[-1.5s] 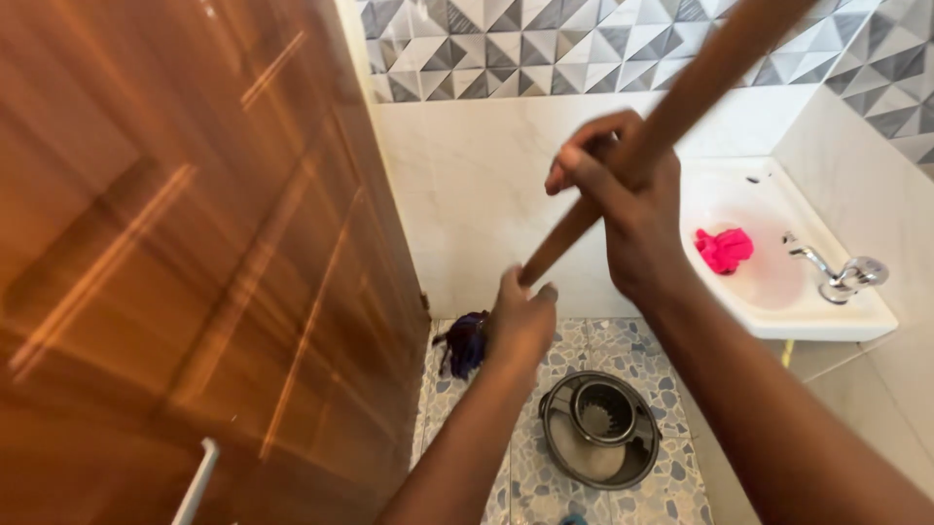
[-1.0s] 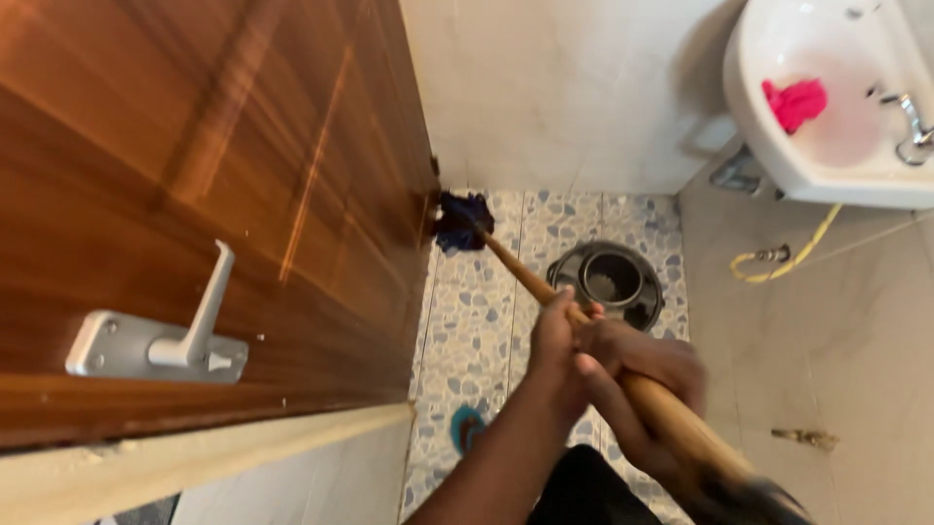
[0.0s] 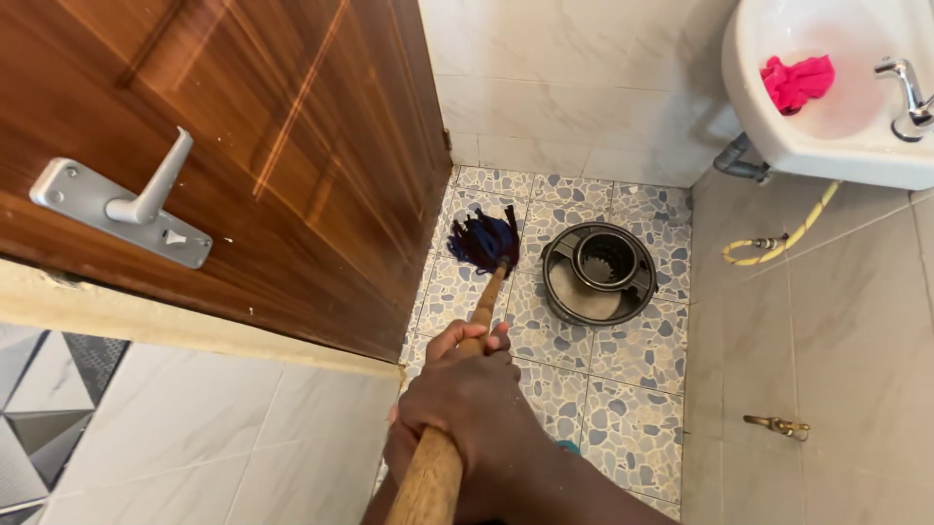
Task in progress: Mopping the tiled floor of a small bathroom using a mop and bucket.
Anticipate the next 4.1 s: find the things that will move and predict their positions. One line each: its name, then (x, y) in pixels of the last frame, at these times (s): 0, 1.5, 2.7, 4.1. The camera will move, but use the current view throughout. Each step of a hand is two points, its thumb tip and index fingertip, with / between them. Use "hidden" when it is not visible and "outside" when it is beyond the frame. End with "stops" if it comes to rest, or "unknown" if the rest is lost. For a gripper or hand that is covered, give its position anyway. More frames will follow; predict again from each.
wooden-handled string mop: (480, 321) (589, 203) (748, 319) (777, 383)
left hand: (472, 329)/(486, 320) (605, 232)/(603, 243) (744, 374)/(738, 383) (762, 414)/(767, 431)
right hand: (407, 456)/(427, 452) (620, 289)/(626, 273) (757, 372)/(793, 403) (827, 436)/(820, 461)

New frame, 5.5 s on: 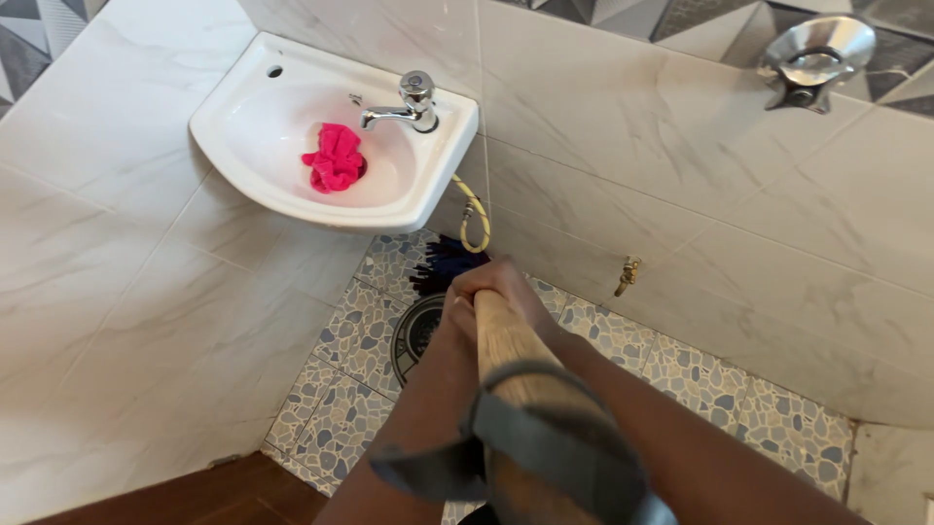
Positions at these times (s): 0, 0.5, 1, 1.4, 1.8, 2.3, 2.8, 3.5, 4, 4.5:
wooden-handled string mop: (489, 309) (605, 364) (850, 434) outside outside (767, 466) (678, 454) (521, 502) (536, 436) (487, 270)
left hand: (483, 289)/(500, 291) (595, 328)/(607, 331) (824, 414)/(822, 413) outside outside (796, 493)/(792, 460) (653, 416)/(685, 416) (505, 389)/(536, 384) (539, 384)/(560, 366) (483, 295)/(506, 285)
right hand: (456, 306)/(484, 316) (599, 378)/(621, 389) (855, 482)/(871, 485) outside outside outside outside outside (573, 493)/(578, 477) (451, 309)/(466, 324)

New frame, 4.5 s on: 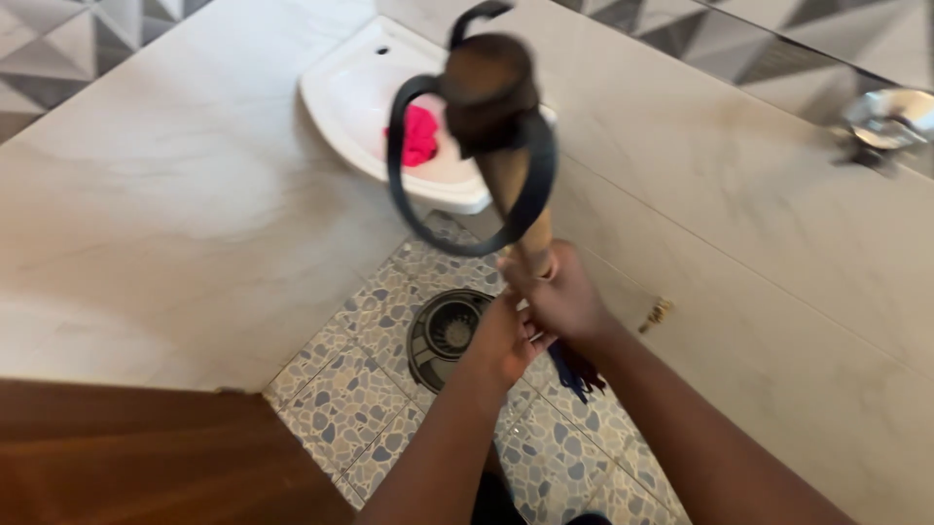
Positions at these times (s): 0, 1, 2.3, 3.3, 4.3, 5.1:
wooden-handled string mop: (533, 248) (537, 174) (641, 114) (801, 181) (869, 315) (719, 446)
left hand: (519, 276)/(540, 277) (502, 211)/(531, 214) (608, 172)/(624, 195) (717, 198)/(738, 215) (737, 299)/(740, 303) (619, 392)/(618, 383)
right hand: (498, 263)/(507, 282) (506, 189)/(517, 199) (591, 27)/(588, 68) (765, 119)/(776, 152) (861, 284)/(820, 303) (684, 448)/(706, 472)

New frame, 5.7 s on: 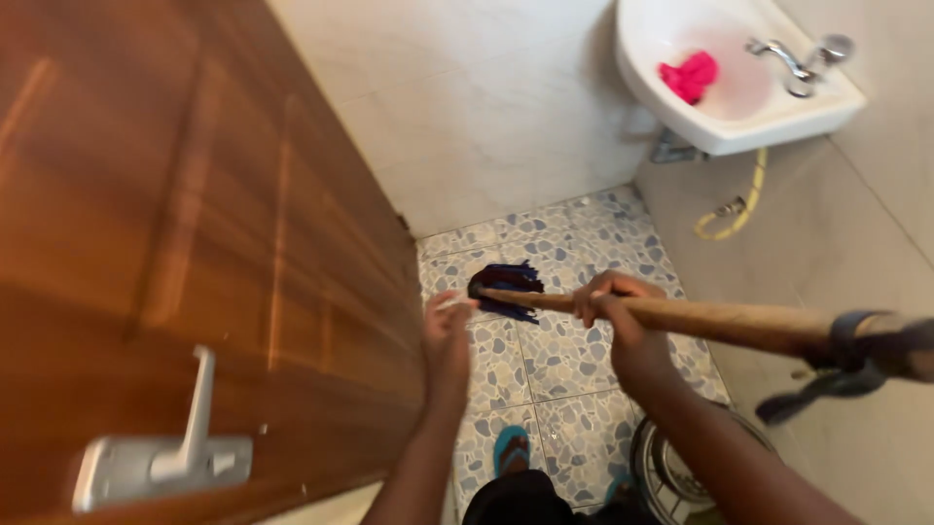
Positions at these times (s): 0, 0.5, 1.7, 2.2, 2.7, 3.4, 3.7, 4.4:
wooden-handled string mop: (642, 311) (628, 278) (617, 308) (645, 331) (647, 344) (641, 378) (606, 380) outside
brown wooden door with silver handle: (197, 270) (197, 270) (162, 252) (184, 267) (163, 257) (283, 361) stops
left hand: (464, 303)/(458, 293) (205, 316)/(219, 293) (242, 297)/(250, 287) (304, 278)/(351, 270) (454, 297)/(460, 295) (559, 332)/(573, 337) (570, 330)/(585, 336) (580, 421)/(604, 468)
right hand: (596, 294)/(597, 315) (583, 265)/(583, 290) (564, 303)/(578, 324) (592, 323)/(605, 347) (595, 329)/(605, 353) (609, 346)/(639, 338) (691, 425)/(664, 434) outside

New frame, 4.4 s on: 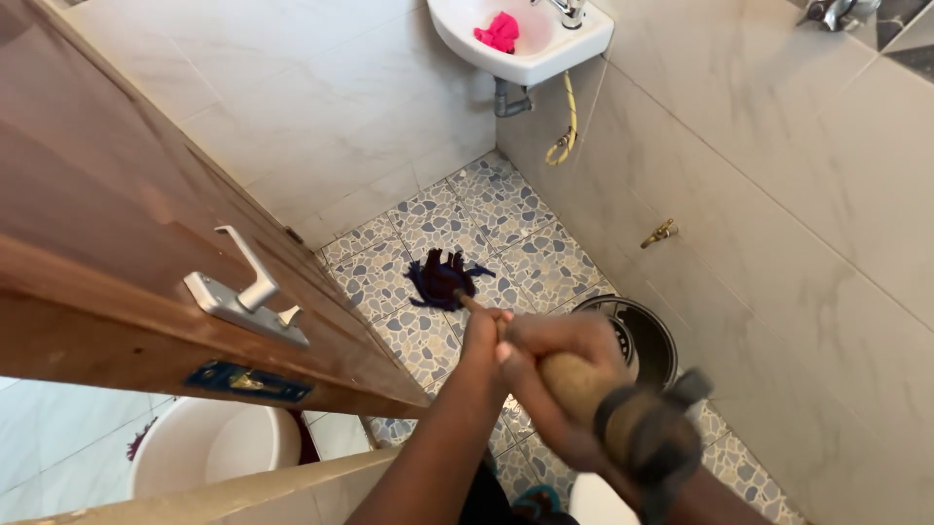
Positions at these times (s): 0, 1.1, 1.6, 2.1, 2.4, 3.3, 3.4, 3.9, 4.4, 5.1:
wooden-handled string mop: (533, 357) (442, 266) (452, 282) (460, 323) (458, 330) (455, 284) (467, 280) (559, 257) (501, 244) (530, 220)
left hand: (477, 299)/(504, 318) (455, 266)/(456, 270) (469, 271)/(461, 277) (474, 318)/(473, 321) (481, 334)/(481, 341) (478, 289)/(493, 293) (484, 283)/(500, 287) (540, 273)/(552, 269) (513, 244)/(538, 241) (519, 266)/(541, 262)
right hand: (510, 347)/(514, 367) (442, 319)/(440, 316) (447, 333)/(442, 341) (523, 409)/(534, 411) (526, 442)/(525, 448) (511, 341)/(498, 339) (522, 340)/(509, 341) (536, 352)/(525, 353) (505, 234)/(495, 241) (524, 255)/(520, 254)

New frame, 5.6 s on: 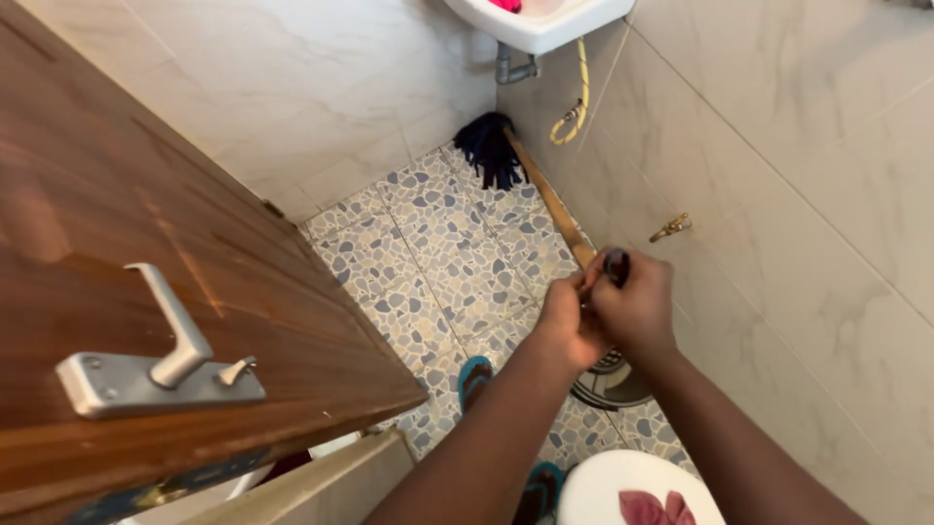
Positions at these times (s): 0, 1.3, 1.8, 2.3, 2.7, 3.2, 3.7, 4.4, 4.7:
wooden-handled string mop: (571, 233) (565, 265) (547, 321) (548, 280) (548, 308) (550, 359) (496, 354) (449, 348) (464, 360)
left hand: (594, 275)/(618, 266) (547, 275)/(567, 285) (541, 329)/(543, 337) (545, 275)/(550, 279) (533, 284)/(525, 293) (554, 338)/(570, 352) (489, 347)/(500, 346) (457, 329)/(467, 342) (448, 332)/(460, 343)
right hand: (598, 275)/(586, 280) (585, 341)/(575, 342) (562, 428)/(554, 426) (607, 411)/(596, 437) (592, 446)/(595, 421) (630, 435)/(606, 423) (541, 408)/(521, 391) (478, 405)/(466, 388) (486, 463)/(497, 456)

